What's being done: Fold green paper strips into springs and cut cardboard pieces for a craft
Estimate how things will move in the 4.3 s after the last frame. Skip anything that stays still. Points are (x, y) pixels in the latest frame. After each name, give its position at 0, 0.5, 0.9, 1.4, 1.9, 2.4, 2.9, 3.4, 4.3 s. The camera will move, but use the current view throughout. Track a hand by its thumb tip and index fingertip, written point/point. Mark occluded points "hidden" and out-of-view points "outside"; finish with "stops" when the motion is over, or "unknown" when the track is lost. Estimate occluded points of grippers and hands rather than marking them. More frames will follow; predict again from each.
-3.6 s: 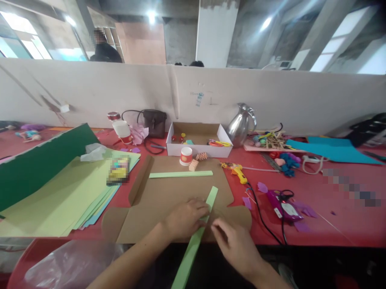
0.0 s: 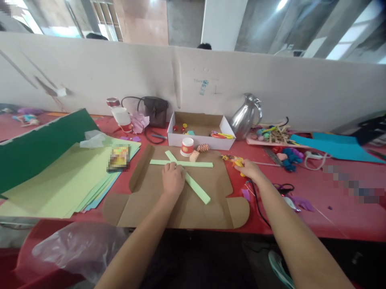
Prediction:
yellow hot glue gun: (238, 163) (244, 156) (233, 182) (224, 191) (222, 192) (227, 185) (240, 157) (239, 161) (239, 161)
left hand: (184, 170)/(182, 168) (188, 177)/(187, 171) (188, 181)/(195, 179) (188, 183)/(194, 181) (189, 183)/(195, 180) (188, 183)/(195, 180) (191, 185)/(195, 183) (192, 186)/(197, 184) (186, 173)/(180, 170)
right hand: (234, 168)/(238, 167) (236, 163)/(236, 157) (231, 190)/(230, 184) (225, 198)/(223, 189) (223, 198)/(226, 196) (226, 193)/(227, 187) (238, 158)/(236, 161) (204, 207)/(199, 195) (202, 205)/(201, 203)

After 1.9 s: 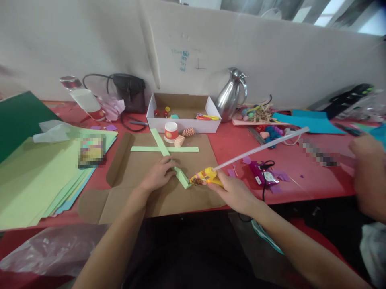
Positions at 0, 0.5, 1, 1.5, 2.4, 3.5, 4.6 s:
folded light green paper strip: (169, 159) (170, 158) (170, 160) (169, 160) (170, 161) (188, 166) (176, 166)
yellow hot glue gun: (206, 177) (211, 170) (224, 139) (223, 144) (223, 144) (223, 144) (222, 136)
left hand: (174, 171)/(181, 168) (174, 171)/(181, 167) (177, 172)/(181, 170) (178, 174)/(183, 171) (171, 161)/(165, 158) (164, 177)/(167, 178) (170, 169)/(177, 167)
right hand: (209, 182)/(212, 179) (211, 177)/(213, 171) (223, 141)/(221, 143) (190, 193)/(185, 182) (188, 191)/(188, 190) (195, 161)/(197, 161) (223, 143)/(224, 142)

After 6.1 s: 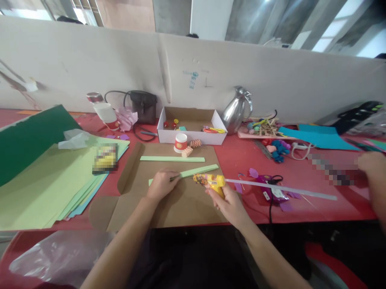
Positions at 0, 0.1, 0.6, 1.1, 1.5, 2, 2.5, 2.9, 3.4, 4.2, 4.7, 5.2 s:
yellow hot glue gun: hidden (212, 182) (209, 181) (208, 181) (210, 180) (209, 178) (200, 174) (202, 175) (225, 160) (231, 159) stops
left hand: (180, 177)/(182, 176) (179, 177)/(182, 176) (179, 177)/(182, 176) (178, 177)/(182, 177) (179, 177)/(182, 176) (177, 174)/(181, 172) (177, 175)/(180, 174) (178, 175)/(180, 176) (178, 178)/(182, 175) (176, 179)/(183, 178) (178, 182)/(183, 178) (174, 184)/(183, 178)

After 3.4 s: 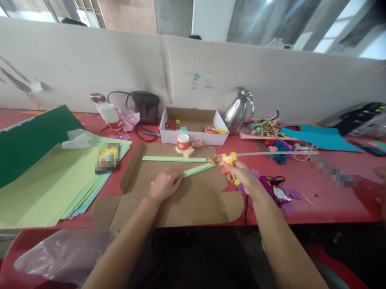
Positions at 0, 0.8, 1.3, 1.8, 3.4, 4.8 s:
folded light green paper strip: (185, 173) (186, 175) (186, 175) (186, 176) (189, 151) (195, 142)
folded light green paper strip: (174, 159) (174, 159) (174, 159) (174, 159) (174, 159) (171, 168)
right hand: (223, 163)/(222, 165) (209, 169)/(206, 164) (189, 186)/(186, 177) (200, 184)/(198, 175) (214, 172)/(214, 177) (198, 173)/(195, 174)

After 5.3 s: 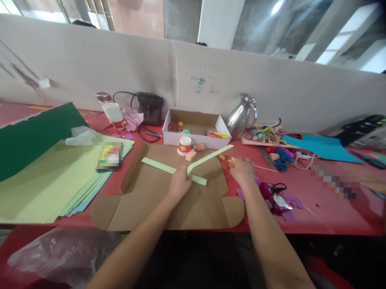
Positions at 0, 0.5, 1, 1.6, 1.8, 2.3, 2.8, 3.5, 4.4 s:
folded light green paper strip: (207, 157) (206, 155) (205, 153) (205, 157) (205, 159) (205, 159) (206, 159) (206, 159) (201, 143)
yellow hot glue gun: (233, 161) (237, 158) (251, 163) (229, 179) (225, 179) (224, 178) (223, 176) (228, 174) (235, 164)
left hand: (188, 176)/(189, 173) (188, 177)/(187, 176) (188, 171)/(186, 176) (194, 177)/(188, 174) (196, 178)/(189, 174) (196, 178)/(189, 174) (197, 178)/(189, 173) (196, 178)/(189, 175) (189, 170)/(187, 174)
right hand: (228, 164)/(230, 162) (231, 161)/(232, 161) (241, 167)/(243, 165) (226, 185)/(224, 182) (224, 185)/(223, 180) (221, 183)/(222, 178) (221, 181)/(222, 176) (225, 178)/(225, 178) (199, 174)/(200, 177)

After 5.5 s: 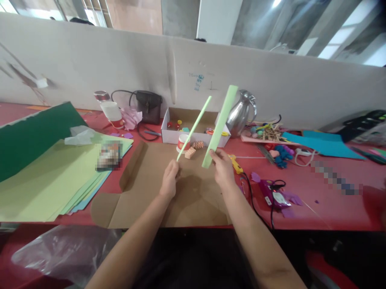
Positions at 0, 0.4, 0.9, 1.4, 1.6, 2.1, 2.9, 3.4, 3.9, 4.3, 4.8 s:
folded light green paper strip: (194, 129) (174, 152) (173, 154) (169, 150) (170, 153) (165, 154) (164, 157) stops
folded light green paper strip: (220, 125) (235, 142) (217, 146) (215, 147) (214, 148) (209, 146) (210, 140) (215, 150) (192, 185) (178, 217) (180, 215)
left hand: (175, 161)/(180, 169) (182, 164)/(179, 160) (183, 163)/(184, 161) (186, 165)/(185, 162) (186, 166)/(185, 162) (188, 169)/(187, 164) (193, 167)/(192, 168) (194, 167)/(192, 164) (193, 167)/(191, 166) (192, 167)/(192, 166) (193, 169)/(189, 161)
right hand: (210, 150)/(208, 153) (206, 157)/(207, 160) (198, 162)/(198, 161) (198, 162)/(198, 161) (197, 162)/(198, 162) (190, 171)/(193, 161) (194, 169)/(195, 168) (197, 168)/(197, 167) (197, 170)/(195, 167) (199, 171)/(195, 169) (195, 169)/(193, 170)

